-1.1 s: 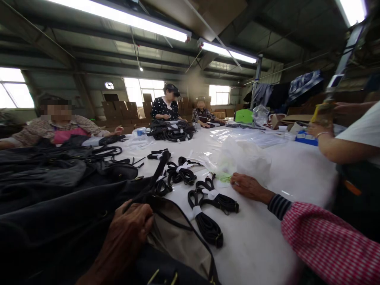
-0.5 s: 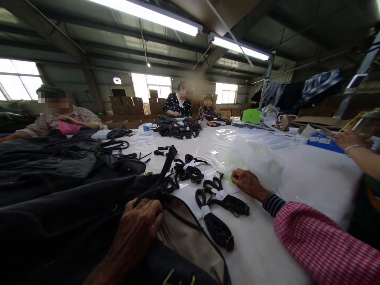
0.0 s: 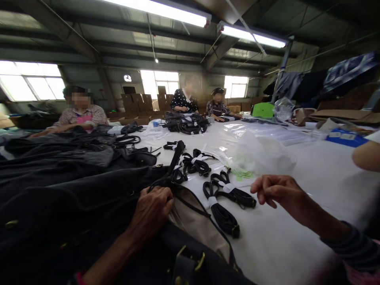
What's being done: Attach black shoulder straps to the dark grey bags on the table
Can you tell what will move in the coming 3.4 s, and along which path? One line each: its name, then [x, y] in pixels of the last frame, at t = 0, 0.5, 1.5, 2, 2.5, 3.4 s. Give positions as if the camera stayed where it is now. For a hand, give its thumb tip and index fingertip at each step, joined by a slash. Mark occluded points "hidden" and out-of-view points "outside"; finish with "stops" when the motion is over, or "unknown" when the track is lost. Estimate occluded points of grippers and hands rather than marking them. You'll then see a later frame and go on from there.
dark grey bag with brass buckles: [151, 241] [148, 250] [148, 248] [153, 233] [145, 262] [147, 260]
bundled black strap with white band: [233, 192] [233, 192] [232, 190] [226, 185] [234, 191] [234, 191]
right hand: [266, 191]/[275, 202] [243, 180]/[246, 186] [238, 204]/[235, 208] [238, 207]/[233, 211] [213, 206]/[213, 206] [189, 221]/[188, 220]

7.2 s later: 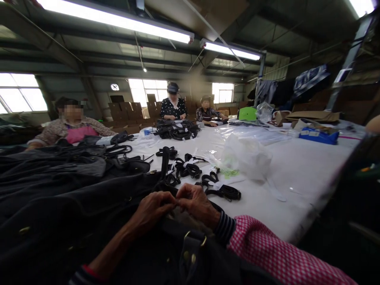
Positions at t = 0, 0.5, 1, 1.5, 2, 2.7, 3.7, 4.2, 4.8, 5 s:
dark grey bag with brass buckles: [157, 245] [159, 249] [157, 252] [161, 256] [161, 259] [166, 262] [167, 261] [167, 259] [162, 258] [161, 259]
bundled black strap with white band: [221, 189] [217, 186] [220, 176] [221, 212] [204, 213] [181, 223] stops
left hand: [175, 204]/[175, 207] [175, 203]/[174, 206] [174, 203]/[174, 205] [174, 203]/[175, 204] [175, 204]/[176, 205] [176, 206]/[178, 208] [176, 210]/[178, 211] [175, 208]/[178, 208] [173, 195]/[177, 197] [172, 197]/[178, 199]
right hand: [176, 203]/[178, 200] [217, 188]/[215, 183] [224, 180]/[218, 172] [213, 191]/[213, 192] [203, 196]/[193, 181] [200, 205]/[184, 182] [195, 201]/[192, 200] [189, 196]/[190, 200] [175, 193]/[178, 192] [172, 196]/[174, 196]

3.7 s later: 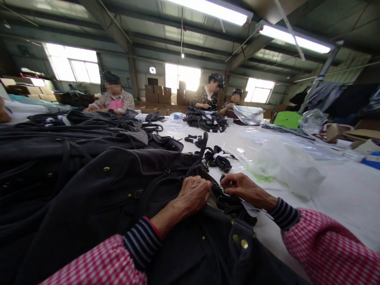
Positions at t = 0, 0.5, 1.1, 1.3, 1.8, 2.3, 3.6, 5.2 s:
dark grey bag with brass buckles: [193, 234] [194, 232] [193, 229] [193, 230] [189, 219] [189, 208] [187, 251] [191, 215]
bundled black strap with white band: [240, 206] [240, 206] [240, 206] [240, 206] [240, 206] hidden [262, 199] hidden
left hand: [206, 193]/[207, 194] [206, 191]/[208, 192] [208, 178]/[210, 181] [207, 179]/[211, 183] [207, 178]/[210, 182] [207, 174]/[205, 181] [210, 217]/[226, 214] [207, 205]/[213, 194]
right hand: [226, 191]/[222, 189] [221, 184]/[222, 188] [213, 176]/[214, 177] [210, 178]/[209, 179] [208, 177]/[210, 180] [207, 175]/[208, 175] [251, 209]/[241, 201] [221, 202]/[222, 203]

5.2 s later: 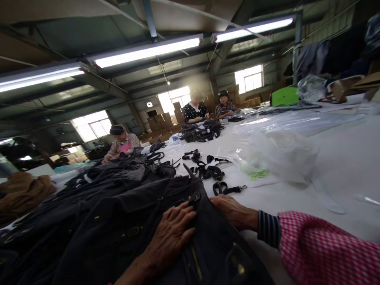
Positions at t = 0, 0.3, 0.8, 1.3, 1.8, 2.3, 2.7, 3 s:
dark grey bag with brass buckles: [181, 237] [184, 238] [190, 232] [186, 226] [187, 233] [187, 238] [194, 249] [189, 268]
bundled black strap with white band: [224, 189] [228, 181] [244, 184] stops
left hand: [193, 224]/[199, 211] [196, 218]/[194, 217] [197, 178]/[191, 180] [191, 170]/[188, 173] [186, 168]/[184, 171] [195, 165]/[191, 163] outside/[250, 269] outside
right hand: [212, 216]/[214, 217] [231, 197]/[232, 202] [203, 191]/[202, 191] [199, 184]/[194, 184] [221, 195]/[218, 201] [242, 208]/[238, 212] [281, 247]/[286, 256] outside

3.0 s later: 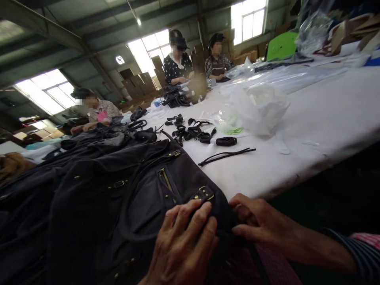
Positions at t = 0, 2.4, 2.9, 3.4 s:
dark grey bag with brass buckles: [157, 202] hidden [122, 168] outside

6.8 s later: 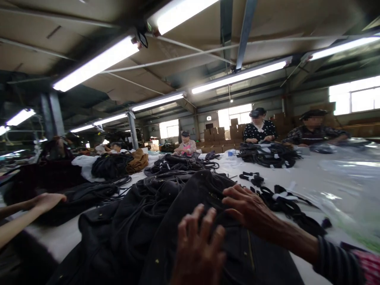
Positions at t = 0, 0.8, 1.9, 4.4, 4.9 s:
dark grey bag with brass buckles: [220, 234] [245, 248] [248, 232] [245, 225] [227, 219]
left hand: [204, 242]/[212, 219] [216, 228]/[219, 218] [241, 209]/[239, 204] [297, 251]/[307, 254] [290, 255]/[287, 252]
right hand: [228, 210]/[224, 208] [304, 249]/[297, 240] [277, 225]/[277, 224] unknown

